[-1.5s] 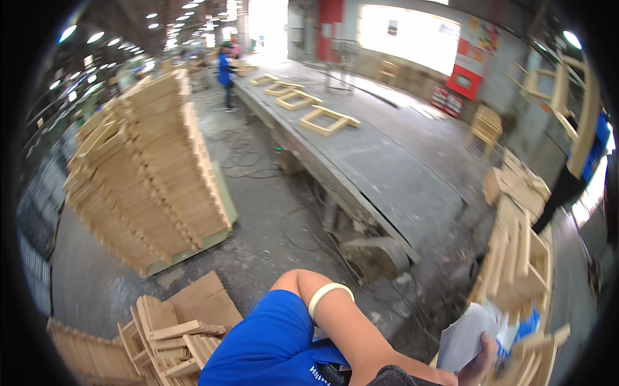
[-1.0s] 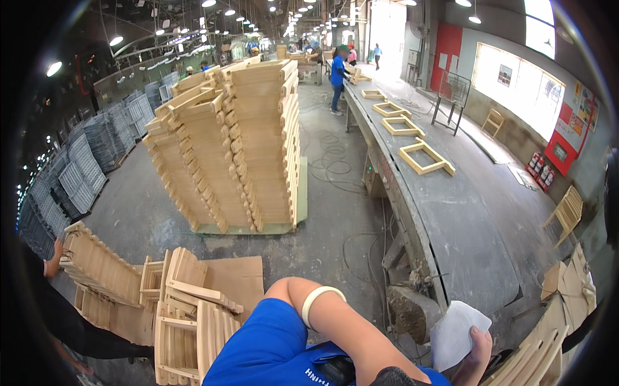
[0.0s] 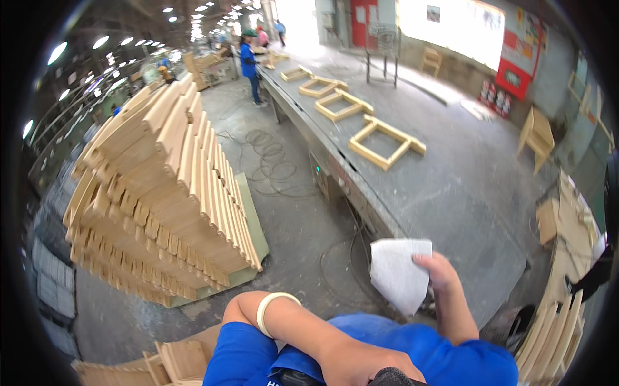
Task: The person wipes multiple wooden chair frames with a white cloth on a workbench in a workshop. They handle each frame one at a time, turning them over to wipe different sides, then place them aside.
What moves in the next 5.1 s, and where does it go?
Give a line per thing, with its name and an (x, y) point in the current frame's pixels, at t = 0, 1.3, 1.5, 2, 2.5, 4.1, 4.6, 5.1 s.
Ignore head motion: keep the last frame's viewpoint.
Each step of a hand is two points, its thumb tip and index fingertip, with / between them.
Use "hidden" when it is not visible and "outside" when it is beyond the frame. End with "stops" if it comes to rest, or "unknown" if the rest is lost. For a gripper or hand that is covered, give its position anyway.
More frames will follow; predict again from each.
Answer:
white cloth: (399, 273) (447, 241) (389, 296) (321, 304) (363, 296) (423, 218) stops
wooden chair frame: (384, 143) (413, 155) (427, 157) (409, 169) (392, 166) (383, 178) (386, 175) (399, 175)
left hand: outside (408, 171)/(406, 162) (409, 185)/(409, 175) (403, 183)/(404, 176) (427, 181)/(426, 176) (393, 150)/(388, 141) (389, 147)/(388, 150) (390, 138)/(388, 139)
right hand: (414, 258)/(402, 251) (445, 238)/(445, 241) (395, 293)/(392, 296) (324, 302)/(322, 300) (369, 293)/(365, 299) (427, 214)/(428, 221) (430, 209)/(426, 215) (430, 209)/(428, 215)

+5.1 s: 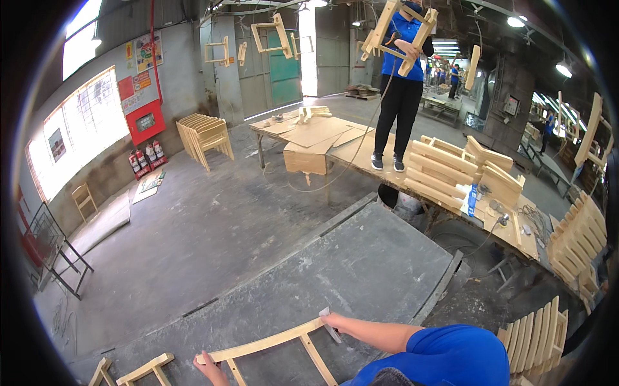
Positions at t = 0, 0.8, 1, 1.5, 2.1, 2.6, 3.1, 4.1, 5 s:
white cloth: (330, 324) (353, 286) (317, 315) (361, 290) (356, 297) (343, 316) (339, 336) (405, 312) (365, 315)
wooden chair frame: (276, 357) (306, 334) (325, 320) (310, 323) (317, 315) (326, 323) (334, 332) (309, 345) (303, 349)
left hand: (201, 353)/(198, 354) (239, 351)/(213, 340) (266, 326)/(240, 316) (236, 320)/(220, 307) (242, 302)/(230, 286) (250, 315)/(260, 292) (264, 314)/(288, 293) (200, 361)/(209, 345) outside
right hand: (319, 317)/(320, 317) (356, 299)/(351, 279) (323, 332)/(307, 307) (352, 300)/(345, 282) (353, 308)/(356, 286) (338, 337)/(330, 313) (332, 352)/(316, 339) (400, 297)/(390, 300) (375, 324)/(364, 314)

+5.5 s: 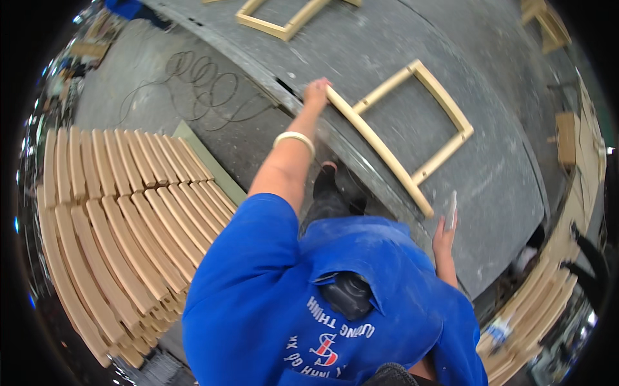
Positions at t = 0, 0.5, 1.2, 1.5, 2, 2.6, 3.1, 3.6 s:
white cloth: (453, 210) (455, 223) (423, 205) (427, 221) (416, 199) (424, 234) (463, 222) (470, 220)
wooden chair frame: (406, 130) (409, 135) (424, 143) (431, 151) (433, 148) (435, 142) stops
left hand: (325, 80)/(330, 84) (364, 137)/(371, 119) (407, 152)/(415, 147) (387, 206)/(384, 200) (388, 211)/(382, 203) (352, 198)/(342, 196) (367, 178)/(360, 171) (368, 172)/(361, 165)
right hand: (442, 217)/(453, 206) (446, 225)/(457, 216) (411, 211)/(424, 192) (415, 224)/(419, 206) (405, 205)/(411, 185) (433, 241)/(424, 234) (459, 229)/(462, 221) (462, 222)/(461, 219)

